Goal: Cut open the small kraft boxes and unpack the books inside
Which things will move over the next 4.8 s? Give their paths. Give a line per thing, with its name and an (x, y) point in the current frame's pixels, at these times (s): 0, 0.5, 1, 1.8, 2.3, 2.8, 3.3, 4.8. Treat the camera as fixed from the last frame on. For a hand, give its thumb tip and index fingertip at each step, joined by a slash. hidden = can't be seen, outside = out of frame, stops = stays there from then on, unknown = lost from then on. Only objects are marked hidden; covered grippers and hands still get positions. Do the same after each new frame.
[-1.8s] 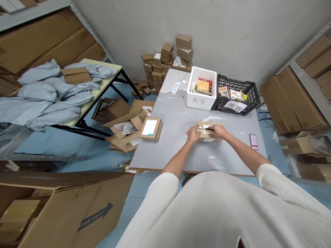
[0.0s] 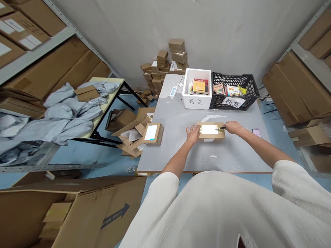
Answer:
black and yellow utility knife: (222, 128) (234, 129) (235, 132) (226, 129) (236, 136) (232, 133) stops
left hand: (198, 133)/(202, 126) (198, 134)/(202, 128) (215, 138)/(216, 132) (214, 139)/(216, 132) (215, 138)/(217, 129) (214, 130)/(215, 125) stops
right hand: (226, 129)/(224, 129) (237, 130)/(234, 131) (237, 134)/(235, 134) (230, 129)/(228, 130) (233, 136)/(235, 138) (233, 134)/(230, 132) stops

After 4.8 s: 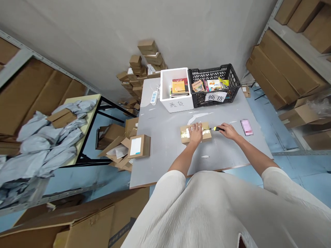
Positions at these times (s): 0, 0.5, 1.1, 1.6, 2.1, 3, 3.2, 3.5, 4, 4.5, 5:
small kraft box with white label: (196, 132) (196, 132) (196, 133) (197, 133) (197, 136) (189, 133) stops
black and yellow utility knife: (218, 129) (220, 125) (200, 126) (205, 128) (205, 128) (204, 124) (207, 133) (210, 132) (210, 129) (207, 129) (213, 135)
left hand: (202, 131)/(202, 123) (202, 130)/(202, 123) (197, 141)/(195, 133) (189, 138)/(189, 134) (192, 135)/(192, 132) (193, 144)/(196, 129) (191, 143)/(196, 130) (194, 141)/(198, 131) (195, 140)/(197, 133) stops
right hand: (219, 131)/(216, 127) (222, 127)/(219, 123) (201, 128)/(200, 126) (205, 130)/(205, 128) (205, 131)/(205, 130) (203, 126)/(204, 126) (204, 132)/(204, 132) (208, 130)/(207, 133) (212, 130)/(210, 130) (209, 129)/(208, 130) (210, 138)/(213, 138)

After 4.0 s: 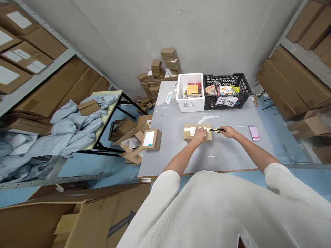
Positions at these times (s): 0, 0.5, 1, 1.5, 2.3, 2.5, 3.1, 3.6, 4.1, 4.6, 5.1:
black and yellow utility knife: (219, 130) (216, 130) (222, 136) (220, 137) (222, 133) (220, 133) (218, 134) (218, 133) (217, 132) (227, 125) (224, 130)
left hand: (204, 139)/(206, 133) (203, 141)/(206, 133) (203, 141)/(206, 134) (203, 141)/(206, 134) (203, 130)/(205, 124) (203, 130)/(205, 126) (205, 131)/(206, 125) (206, 131)/(207, 125) (205, 131)/(206, 125) (205, 131)/(206, 125) (204, 133)/(204, 126)
right hand: (220, 131)/(219, 131) (218, 130)/(216, 130) (218, 138)/(221, 138) (217, 138)/(220, 139) (222, 134)/(220, 134) (221, 135)/(219, 132) (219, 137)/(216, 133) (219, 136)/(217, 133) (218, 135)/(216, 132) (228, 129)/(227, 125) (226, 134)/(225, 131)

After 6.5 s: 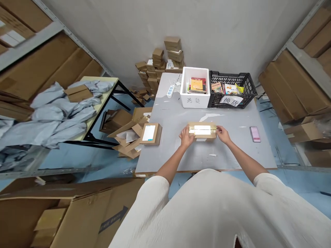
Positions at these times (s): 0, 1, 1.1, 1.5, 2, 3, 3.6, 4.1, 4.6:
left hand: (194, 135)/(188, 124) (194, 136)/(192, 129) (194, 136)/(192, 130) (191, 134)/(191, 134) (195, 142)/(198, 136) (194, 141)/(195, 121) (195, 143)/(194, 123) stops
right hand: (217, 131)/(215, 126) (214, 125)/(213, 119) (214, 125)/(213, 122) (212, 125)/(212, 125) (206, 130)/(212, 121) (219, 128)/(219, 121) (207, 134)/(204, 133) (199, 138)/(195, 138) (198, 138)/(197, 139)

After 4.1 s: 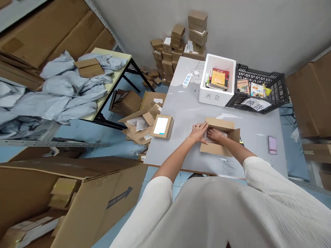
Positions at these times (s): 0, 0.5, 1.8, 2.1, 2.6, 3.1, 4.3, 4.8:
small kraft box with white label: (218, 137) (218, 137) (218, 135) (217, 134) (216, 134) (215, 133) (216, 133) (206, 120)
small orange book in white wrap: (213, 138) (213, 137) (233, 123) (261, 115) (243, 144) (237, 147) (234, 150) (234, 150)
left hand: (209, 145)/(210, 123) (208, 145)/(209, 123) (209, 142)/(208, 121) (208, 142)/(206, 121) (207, 142)/(206, 122) (207, 141)/(205, 122) (201, 145)/(204, 126) (195, 127)/(193, 112)
right hand: (211, 138)/(208, 137) (211, 138)/(209, 139) (236, 117)/(234, 113) (266, 112)/(264, 109) (245, 141)/(243, 140) (240, 142)/(239, 137) (232, 137)/(230, 132) (222, 128)/(221, 122)

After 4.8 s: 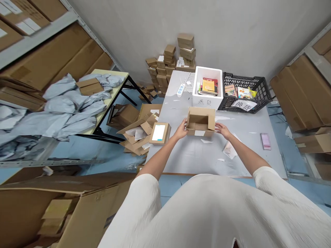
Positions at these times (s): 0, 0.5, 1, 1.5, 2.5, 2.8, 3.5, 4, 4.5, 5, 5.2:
small kraft box with white label: (201, 123) (196, 115) stops
small orange book in white wrap: (230, 150) (230, 150) (230, 150) (232, 146) (222, 143) (219, 143) stops
left hand: (191, 130)/(188, 117) (187, 123)/(181, 113) (197, 134)/(191, 127) (222, 144)/(221, 139) (218, 147)/(217, 144) unknown
right hand: (216, 129)/(215, 124) (210, 119)/(210, 115) (225, 128)/(223, 125) (241, 144)/(239, 142) (223, 143)/(221, 140) (219, 144)/(216, 140) unknown

